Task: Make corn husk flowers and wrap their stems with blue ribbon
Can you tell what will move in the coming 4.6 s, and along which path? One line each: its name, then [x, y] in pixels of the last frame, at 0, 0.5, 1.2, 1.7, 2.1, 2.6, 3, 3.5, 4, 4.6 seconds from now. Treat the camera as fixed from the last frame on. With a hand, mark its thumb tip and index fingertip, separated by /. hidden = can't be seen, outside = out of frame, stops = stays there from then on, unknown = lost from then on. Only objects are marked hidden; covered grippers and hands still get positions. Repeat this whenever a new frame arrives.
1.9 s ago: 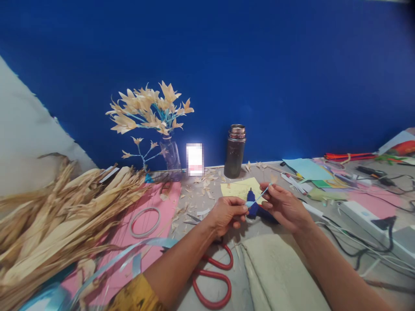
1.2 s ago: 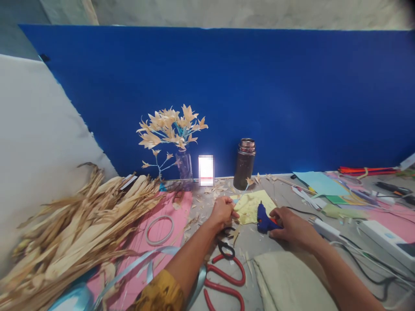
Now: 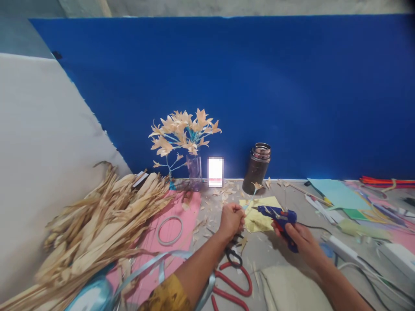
blue hot glue gun: [280, 218] [275, 218] [275, 219] [273, 218] [272, 218] [278, 226] [276, 235] stops
corn husk flower on blue-wrapped stem: [250, 200] [253, 201] [252, 201] [253, 202] [252, 203] [255, 200] [276, 214] [285, 223] [284, 221] [285, 225]
left hand: [246, 212]/[244, 213] [247, 212]/[246, 215] [248, 212]/[246, 215] [247, 215]/[247, 215] [248, 214]/[246, 216] [252, 211]/[247, 213] [267, 228]/[260, 227] [275, 233]/[268, 233] [270, 232]/[266, 234] [273, 233]/[271, 237]
right hand: [283, 222]/[275, 233] [277, 224]/[274, 239] [278, 223]/[276, 239] [277, 223]/[276, 240] [276, 223]/[276, 240] [277, 234]/[280, 231] [285, 223]/[274, 215] [291, 216]/[292, 222] [289, 214]/[284, 216] [288, 215]/[291, 225]

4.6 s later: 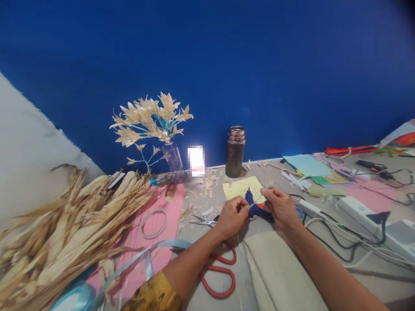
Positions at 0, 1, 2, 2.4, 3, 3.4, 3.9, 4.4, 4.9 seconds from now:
corn husk flower on blue-wrapped stem: [260, 197] [189, 198] [191, 200] [203, 206] [203, 206] [205, 201] [206, 204] [197, 202] [196, 204]
short pale blue ribbon piece: [207, 212] [207, 212] [209, 204] [202, 214] [200, 217] [201, 215] [200, 214] [196, 221] [194, 225]
left hand: [250, 206]/[249, 210] [191, 207]/[188, 213] [193, 207]/[192, 213] [201, 213]/[201, 220] [199, 215]/[198, 217] [200, 217]/[197, 219] [206, 219]/[204, 222] [197, 211]/[196, 217] [198, 215]/[190, 217]
right hand: [262, 188]/[266, 196] [212, 203]/[223, 213] [213, 204]/[212, 205] [203, 212]/[203, 216] [200, 216]/[202, 216] [200, 218]/[204, 217] [202, 214]/[208, 222] [195, 219]/[202, 222] [193, 223]/[200, 228]

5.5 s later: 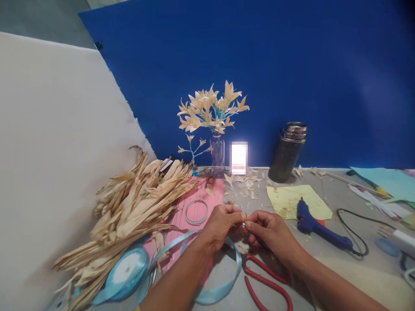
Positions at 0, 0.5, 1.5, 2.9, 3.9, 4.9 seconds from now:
corn husk flower on blue-wrapped stem: [236, 199] [238, 199] [245, 217] [260, 217] [260, 209] [265, 202]
short pale blue ribbon piece: [244, 223] [244, 223] hidden hidden [256, 223] [257, 220]
left hand: [247, 217]/[243, 221] [244, 219]/[244, 222] [247, 221]/[243, 222] [237, 213]/[244, 218] [249, 224]/[251, 231] [248, 209]/[252, 221]
right hand: [243, 223]/[247, 229] [242, 224]/[248, 230] [245, 229]/[247, 238] unknown

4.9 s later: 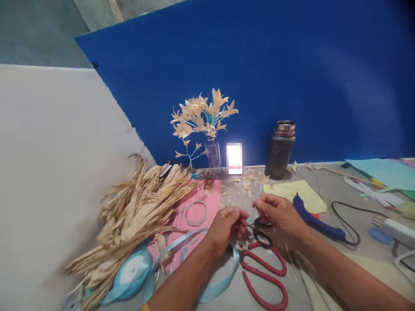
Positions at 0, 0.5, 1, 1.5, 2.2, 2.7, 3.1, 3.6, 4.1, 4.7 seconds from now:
blue hot glue gun: [309, 218] [309, 218] [309, 218] [309, 218] [309, 218] [309, 218] [309, 218] [305, 217] [305, 215] [327, 197]
corn husk flower on blue-wrapped stem: [258, 200] [256, 203] [256, 204] [255, 204] [257, 203] [258, 202] [258, 201] [248, 207] [273, 179] [274, 178]
left hand: [242, 208]/[247, 219] [252, 220]/[247, 226] [249, 217]/[254, 227] [252, 226]/[247, 226] [253, 224]/[248, 227] [253, 225]/[247, 225] [252, 222]/[244, 222] [250, 218]/[240, 217] [269, 194]/[263, 197] [273, 188]/[265, 192]
right hand: [253, 200]/[260, 211] [250, 205]/[259, 216] [252, 204]/[259, 215] [250, 205]/[259, 217] [252, 205]/[251, 213] [253, 205]/[252, 211] [254, 203]/[251, 207] [311, 223]/[312, 219] [313, 223]/[309, 218] [326, 201]/[326, 215]

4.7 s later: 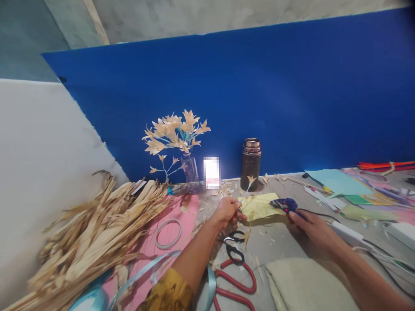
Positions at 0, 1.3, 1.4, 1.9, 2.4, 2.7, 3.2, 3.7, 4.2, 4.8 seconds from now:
blue hot glue gun: [288, 206] [278, 213] [278, 213] [280, 211] [278, 212] [278, 212] [277, 212] [279, 219] [276, 231] [276, 231]
corn husk flower on blue-wrapped stem: [246, 191] [253, 194] [253, 194] [254, 195] [254, 195] [254, 195] [254, 194] [255, 192] [273, 198] [275, 198]
left hand: [246, 201]/[239, 206] [249, 207]/[243, 202] [250, 208]/[244, 203] [250, 209]/[244, 203] [252, 210]/[245, 203] [251, 211]/[245, 203] [252, 209]/[244, 203] [253, 208]/[245, 201] [263, 216]/[256, 209] [266, 211]/[258, 212]
right hand: [288, 211]/[291, 224] [279, 218]/[277, 228] [279, 218]/[277, 228] [280, 217]/[278, 228] [280, 217]/[279, 229] [278, 218]/[279, 229] [277, 220]/[277, 227] [278, 226]/[280, 227] [274, 201]/[267, 200] [271, 199]/[274, 208]

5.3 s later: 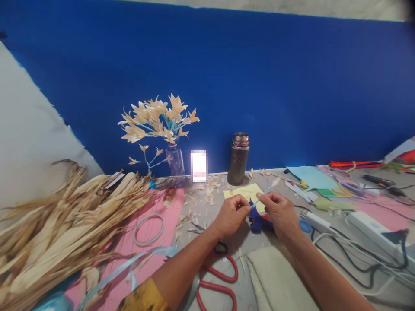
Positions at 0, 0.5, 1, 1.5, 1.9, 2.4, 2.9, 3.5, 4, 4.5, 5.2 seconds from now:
corn husk flower on blue-wrapped stem: [263, 195] [266, 197] [235, 174] [178, 197] [173, 208] [204, 209] [204, 211] [205, 212] [207, 211] [192, 222] [186, 222]
short pale blue ribbon piece: hidden hidden hidden [195, 225] [195, 217] [195, 229] [195, 229] [197, 232] [199, 232] [191, 243] [190, 246]
left hand: [250, 210]/[248, 211] [251, 211]/[252, 216] [222, 193]/[217, 196] [176, 215]/[171, 224] [179, 222]/[175, 229] [194, 230]/[190, 236] [195, 231]/[192, 235] [199, 232]/[195, 243] [202, 234]/[198, 249] [191, 226]/[195, 233] [193, 230]/[188, 240]
right hand: [257, 192]/[264, 205] [258, 193]/[267, 208] [254, 201]/[253, 204] [205, 230]/[207, 230] [199, 217]/[201, 226] [193, 231]/[199, 229] [196, 232]/[200, 229] [192, 230]/[203, 241] [196, 227]/[206, 238] [186, 250]/[193, 260] [186, 261]/[194, 265]

